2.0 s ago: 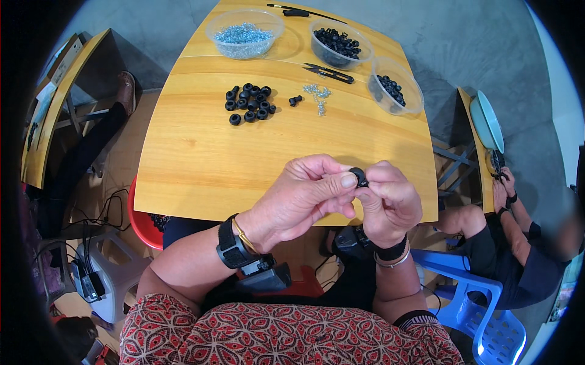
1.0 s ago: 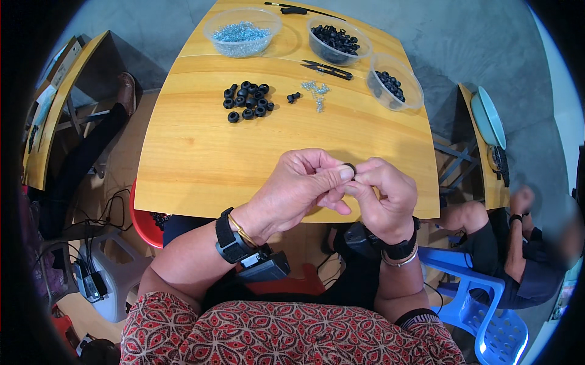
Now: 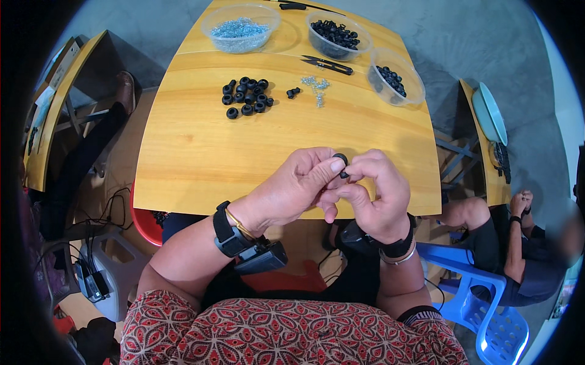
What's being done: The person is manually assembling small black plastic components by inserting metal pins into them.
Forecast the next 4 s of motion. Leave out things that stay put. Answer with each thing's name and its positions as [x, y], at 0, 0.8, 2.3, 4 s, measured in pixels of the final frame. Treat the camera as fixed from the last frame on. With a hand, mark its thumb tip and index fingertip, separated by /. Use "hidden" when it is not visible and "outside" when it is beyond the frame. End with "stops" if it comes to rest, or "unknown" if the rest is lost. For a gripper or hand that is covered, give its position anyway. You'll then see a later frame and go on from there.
round black plastic housing: [340, 162] [347, 167] [352, 168] [415, 266]
left hand: [341, 160]/[347, 182] [336, 166]/[355, 174] [337, 163]/[351, 166] [399, 273]/[396, 223]
right hand: [339, 186]/[352, 170] [337, 180]/[339, 157] [340, 178]/[344, 152] [408, 291]/[393, 246]

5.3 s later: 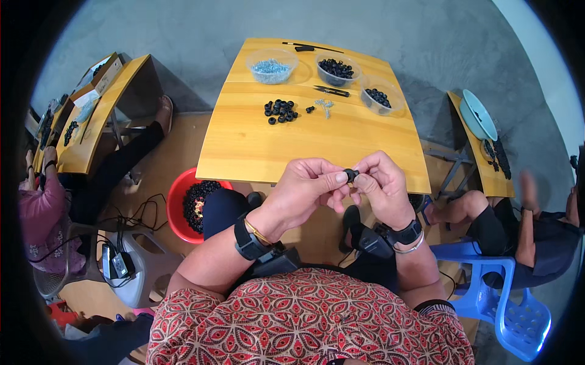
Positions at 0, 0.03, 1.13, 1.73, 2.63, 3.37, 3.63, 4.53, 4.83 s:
left hand: [340, 176]/[344, 178] [339, 174]/[343, 178] [310, 144]/[317, 144] [310, 147]/[319, 154] [308, 147]/[320, 145] [309, 146]/[319, 144] [308, 147]/[320, 145] [310, 147]/[322, 149] [310, 147]/[322, 150]
right hand: [355, 178]/[357, 174] [354, 177]/[356, 173] [334, 112]/[335, 106] [288, 123]/[276, 108] [315, 129]/[316, 123] [316, 125]/[313, 119] [306, 131]/[305, 122] [336, 124]/[339, 121] [332, 120]/[338, 119]

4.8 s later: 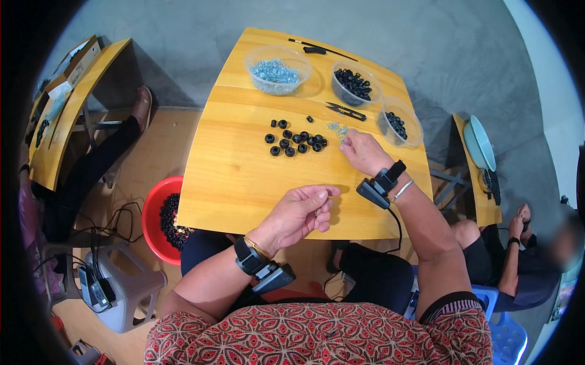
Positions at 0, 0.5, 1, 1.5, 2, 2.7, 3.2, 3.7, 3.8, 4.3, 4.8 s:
round black plastic housing: hidden [323, 196] [324, 195] [324, 192] [326, 189] [330, 192] [334, 195] [374, 278] [377, 287] [375, 273] [299, 259]
small black plastic plug: hidden hidden hidden hidden hidden hidden [379, 193] [405, 259] [411, 275] [338, 329] hidden
small metal spring pin: hidden hidden hidden hidden hidden [337, 193] [337, 196] [377, 279] [380, 287] [341, 275] [301, 259]
left hand: [324, 192]/[337, 195] [321, 190]/[331, 182] [319, 188]/[333, 195] [319, 192]/[332, 184] [319, 192]/[332, 186] [322, 195]/[333, 189] [325, 198]/[336, 195] [364, 282]/[380, 276] [368, 290]/[385, 282] [366, 279]/[376, 279] [284, 260]/[304, 255]
right hand: [344, 148]/[349, 146] [369, 162]/[368, 158] [364, 160]/[364, 157] [352, 144]/[355, 141] [354, 145]/[357, 143] [344, 195]/[344, 192] [368, 196]/[365, 190] [409, 265]/[389, 255] [410, 282]/[392, 262] [389, 274]/[379, 263] [407, 270]/[400, 266]

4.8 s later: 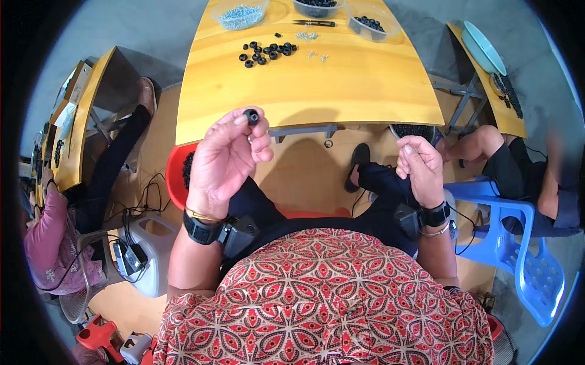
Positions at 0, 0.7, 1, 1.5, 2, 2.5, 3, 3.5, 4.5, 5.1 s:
round black plastic housing: [251, 117] [261, 118] [268, 115] [259, 110] [261, 112] [262, 106] [304, 121] [327, 153] [331, 162] [323, 162]
small black plastic plug: hidden hidden hidden hidden [299, 47] [304, 45] [343, 110] [365, 151] [350, 159] [334, 162]
left hand: [236, 118]/[258, 113] [251, 121]/[266, 118] [259, 118]/[273, 116] [251, 112]/[263, 112] [253, 114]/[263, 111] [254, 111]/[268, 105] [293, 127]/[312, 116] [312, 161]/[332, 146] [317, 170]/[336, 154] [307, 159]/[326, 157]
right hand: [408, 148]/[398, 144] [391, 109]/[386, 104] [323, 61]/[321, 60] [297, 56]/[293, 52] [302, 51]/[303, 46] [306, 53]/[304, 48] [343, 124]/[338, 102] [362, 161]/[365, 142] [353, 168]/[355, 158] [347, 168]/[341, 166]

